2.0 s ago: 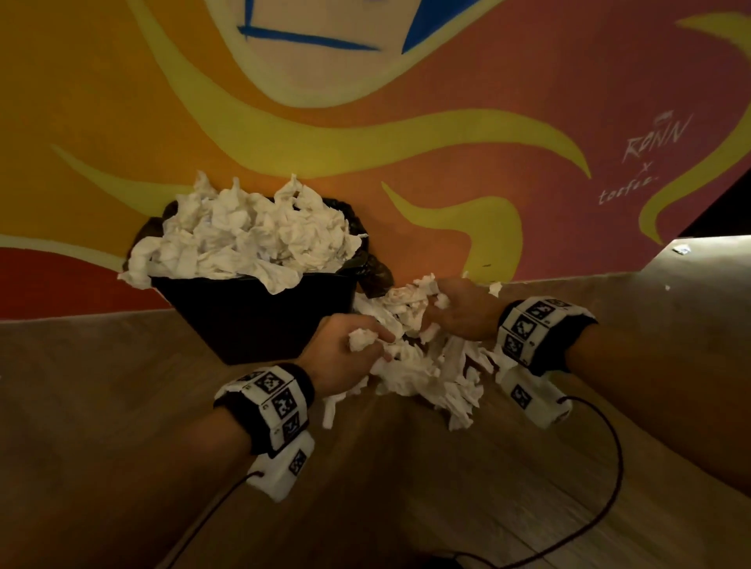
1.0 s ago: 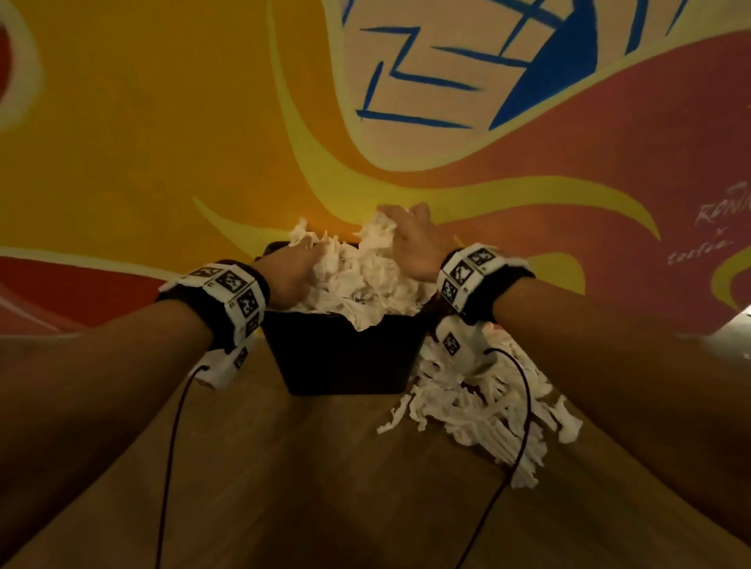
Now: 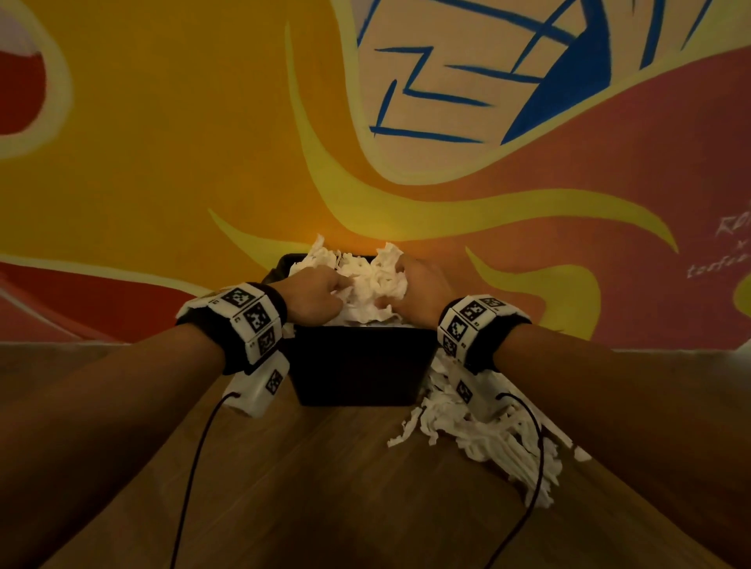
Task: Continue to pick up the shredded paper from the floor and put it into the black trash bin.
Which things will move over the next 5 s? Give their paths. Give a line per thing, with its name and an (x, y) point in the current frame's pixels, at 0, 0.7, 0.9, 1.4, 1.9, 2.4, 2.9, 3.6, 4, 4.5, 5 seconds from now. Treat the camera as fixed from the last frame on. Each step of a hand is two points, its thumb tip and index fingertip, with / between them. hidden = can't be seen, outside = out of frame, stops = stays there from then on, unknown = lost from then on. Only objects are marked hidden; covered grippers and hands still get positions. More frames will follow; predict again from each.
pile of shredded white paper: (483, 432) (483, 432) (483, 432) (483, 432) (483, 432) (483, 432) (510, 390) (509, 402) (514, 402) (509, 403) (513, 393)
handful of shredded white paper: hidden hidden hidden hidden hidden hidden hidden hidden (420, 423) (438, 447) (442, 432)
left hand: (335, 297)/(350, 289) (349, 313)/(338, 310) (349, 313)/(334, 319) (354, 314)/(334, 322) (345, 290)/(361, 237) (481, 348)/(481, 352) (456, 428)/(463, 379) (468, 404)/(453, 430) (414, 417)/(424, 408) (451, 427)/(454, 385) (448, 431)/(440, 422)
right hand: (372, 300)/(395, 272) (375, 308)/(382, 314) (385, 301)/(401, 315) (368, 309)/(385, 326) (417, 279)/(407, 267) (506, 375)/(504, 374) (512, 475)/(484, 428) (520, 392)/(517, 378) (517, 359)/(533, 355) (516, 398)/(527, 418) (488, 419)/(494, 417)

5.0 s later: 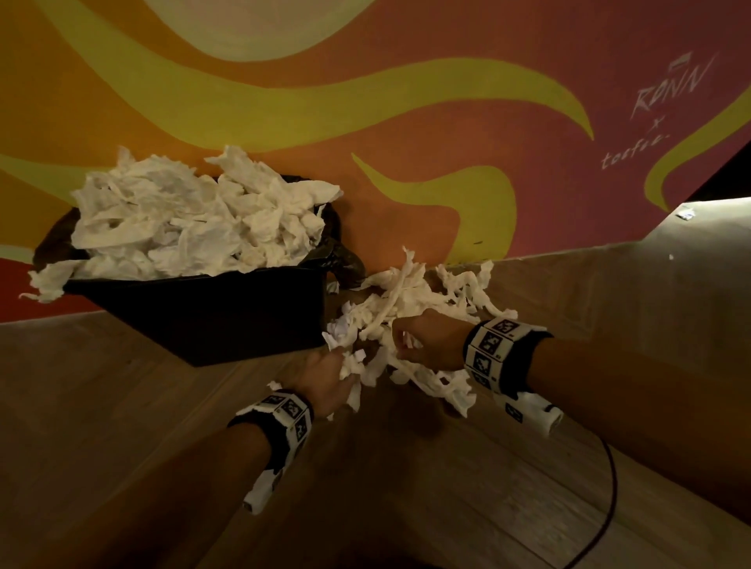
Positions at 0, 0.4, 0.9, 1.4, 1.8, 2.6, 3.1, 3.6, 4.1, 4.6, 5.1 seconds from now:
pile of shredded white paper: (411, 323) (419, 316) (405, 364) stops
handful of shredded white paper: (352, 370) (306, 401) (274, 396) (279, 404) (263, 389) (256, 335) (198, 195) (132, 186) hidden hidden hidden
handful of shredded white paper: hidden (340, 353) (337, 385) (340, 386) (338, 408) (318, 395) (282, 329) (196, 114) hidden hidden hidden
left hand: (356, 369)/(350, 360) (316, 405)/(308, 417) (279, 398)/(281, 376) (290, 413)/(278, 402) (272, 391)/(273, 376) (270, 360)/(260, 363) (242, 207)/(240, 208) (115, 176)/(111, 160) (111, 238)/(156, 222) (161, 205)/(171, 219) (221, 252)/(198, 257)
right hand: (395, 351)/(401, 347) (352, 343)/(349, 320) (345, 366)/(356, 349) (345, 360)/(353, 349) (351, 388)/(323, 375) (340, 403)/(336, 399) (266, 323)/(269, 343) (214, 134)/(199, 109) (283, 217)/(249, 211) (223, 228)/(221, 238) (235, 240)/(236, 244)

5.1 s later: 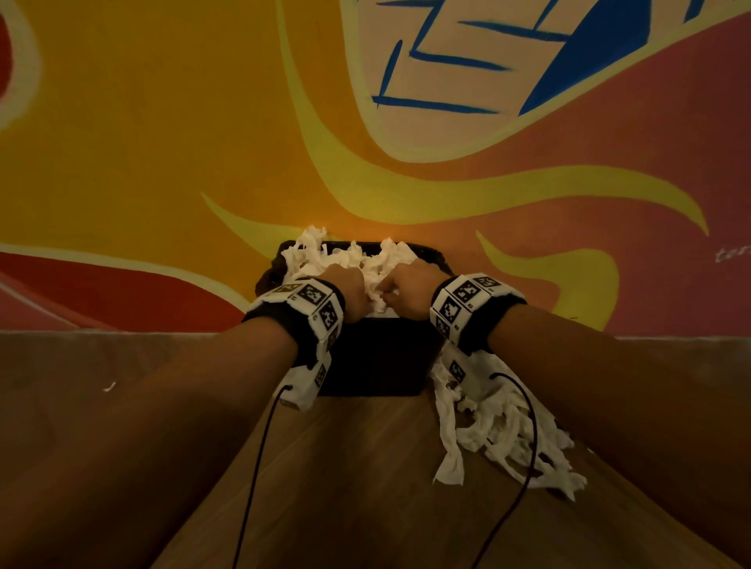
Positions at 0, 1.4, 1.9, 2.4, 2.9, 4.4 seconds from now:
pile of shredded white paper: (505, 428) (505, 428) (522, 410) (524, 417) (531, 419) (533, 394)
handful of shredded white paper: hidden hidden hidden (460, 446) (439, 422) (456, 419)
left hand: (368, 301)/(346, 303) (490, 367)/(469, 369) (467, 415)/(451, 354) (463, 422)/(460, 416) (444, 407)/(442, 421) (451, 441)/(456, 440)
right hand: (380, 293)/(375, 296) (524, 312)/(511, 312) (512, 395)/(477, 368) (510, 414)/(504, 409) (516, 346)/(529, 369) (502, 451)/(492, 435)

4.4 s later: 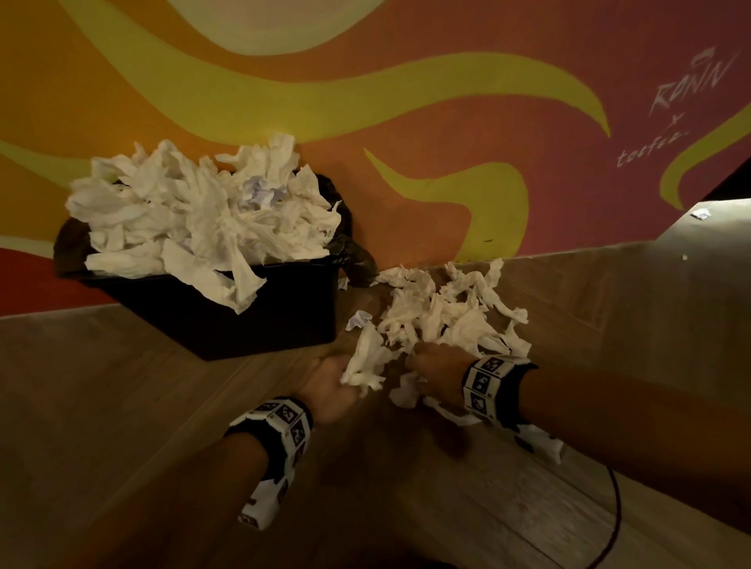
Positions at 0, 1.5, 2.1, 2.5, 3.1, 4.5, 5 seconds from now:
pile of shredded white paper: (446, 323) (444, 353) (448, 345) stops
handful of shredded white paper: (365, 361) (304, 410) (296, 212) (165, 199) hidden hidden hidden
handful of shredded white paper: (411, 385) (402, 327) (417, 200) (307, 169) hidden hidden hidden
left hand: (361, 384)/(366, 382) (325, 369)/(337, 375) (291, 251)/(305, 222) (192, 218)/(170, 210) (164, 204)/(170, 187) (203, 228)/(199, 220) (201, 247)/(195, 246)
right hand: (414, 384)/(406, 369) (425, 332)/(397, 318) (428, 207)/(413, 176) (307, 160)/(301, 177) (288, 189)/(285, 186) (282, 190)/(266, 188) (242, 237)/(235, 222)

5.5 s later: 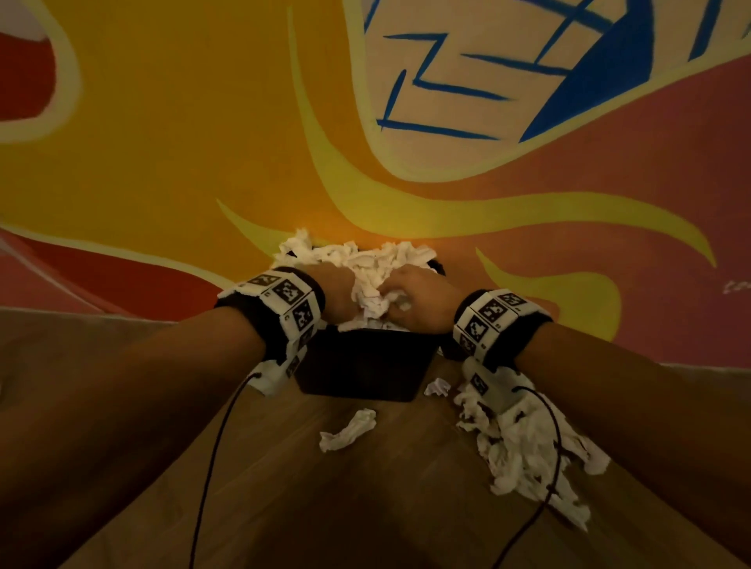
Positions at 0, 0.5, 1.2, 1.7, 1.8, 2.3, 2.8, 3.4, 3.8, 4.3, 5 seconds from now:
pile of shredded white paper: (526, 443) (526, 443) (526, 443) (553, 420) (549, 414) (536, 416) (533, 412) (530, 406) (525, 405) (523, 400) (523, 424)
crumpled white paper strip: (349, 431) (391, 439) (427, 445) hidden hidden hidden hidden hidden hidden hidden hidden
handful of shredded white paper: hidden hidden hidden hidden hidden hidden hidden (469, 421) (432, 434) (458, 441) (448, 426)
handful of shredded white paper: hidden hidden hidden hidden hidden (591, 426) (563, 429) (519, 465) (539, 434) (511, 445) (536, 416)
left hand: (359, 305)/(343, 292) (412, 439)/(393, 441) (429, 442)/(415, 426) (506, 452)/(536, 411) (512, 478)/(536, 431) (483, 446)/(481, 407) (494, 426)/(479, 407) (458, 375)/(451, 408) (437, 418)/(442, 414) (466, 453)/(459, 420) (472, 383)/(457, 419)
right hand: (387, 308)/(378, 295) (505, 334)/(500, 334) (548, 498)/(530, 456) (569, 486)/(552, 479) (566, 474)/(554, 470) (580, 428)/(586, 429) (548, 434)/(553, 430) (517, 476)/(503, 457) (526, 424)/(534, 431) (509, 457)/(496, 440) (514, 421)/(516, 413)

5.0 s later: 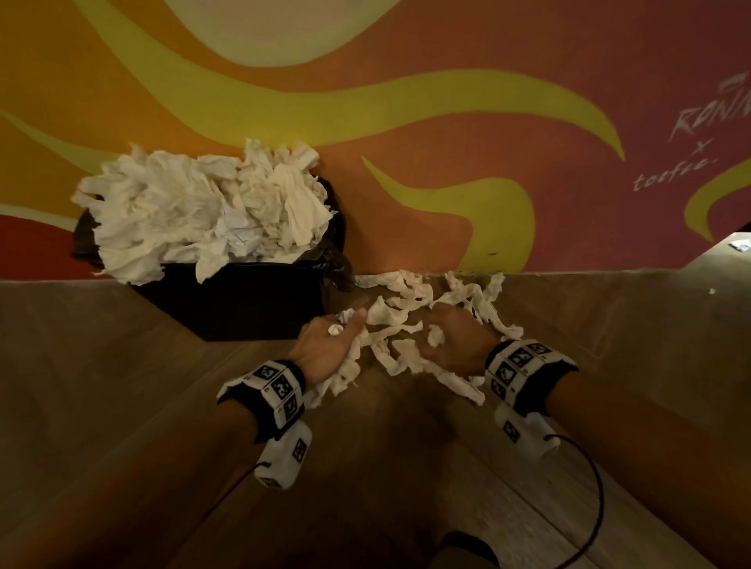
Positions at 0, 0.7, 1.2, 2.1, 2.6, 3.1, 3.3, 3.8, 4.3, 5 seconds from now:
pile of shredded white paper: (428, 326) (428, 326) (428, 326) (428, 326) (428, 326) (428, 326) (428, 326) (428, 326) (442, 315) (440, 310)
handful of shredded white paper: (340, 358) (293, 104) (228, 204) hidden hidden hidden hidden hidden hidden hidden
handful of shredded white paper: (435, 337) (378, 149) (244, 202) hidden hidden hidden hidden hidden hidden hidden
left hand: (365, 311)/(351, 349) (338, 93)/(325, 131) (210, 206)/(230, 200) (231, 237)/(214, 252) (252, 237)/(231, 258) (208, 228)/(188, 231) (219, 192)/(185, 192) (369, 355)/(369, 350) (390, 351)/(384, 322) (426, 370)/(423, 349)
right hand: (412, 344)/(417, 337) (352, 102)/(371, 147) (260, 209)/(242, 185) (262, 233)/(261, 237) (264, 243)/(270, 254) (271, 242)/(252, 228) (285, 231)/(264, 210) (415, 291)/(403, 301) (414, 369)/(402, 341) (449, 319)/(454, 333)

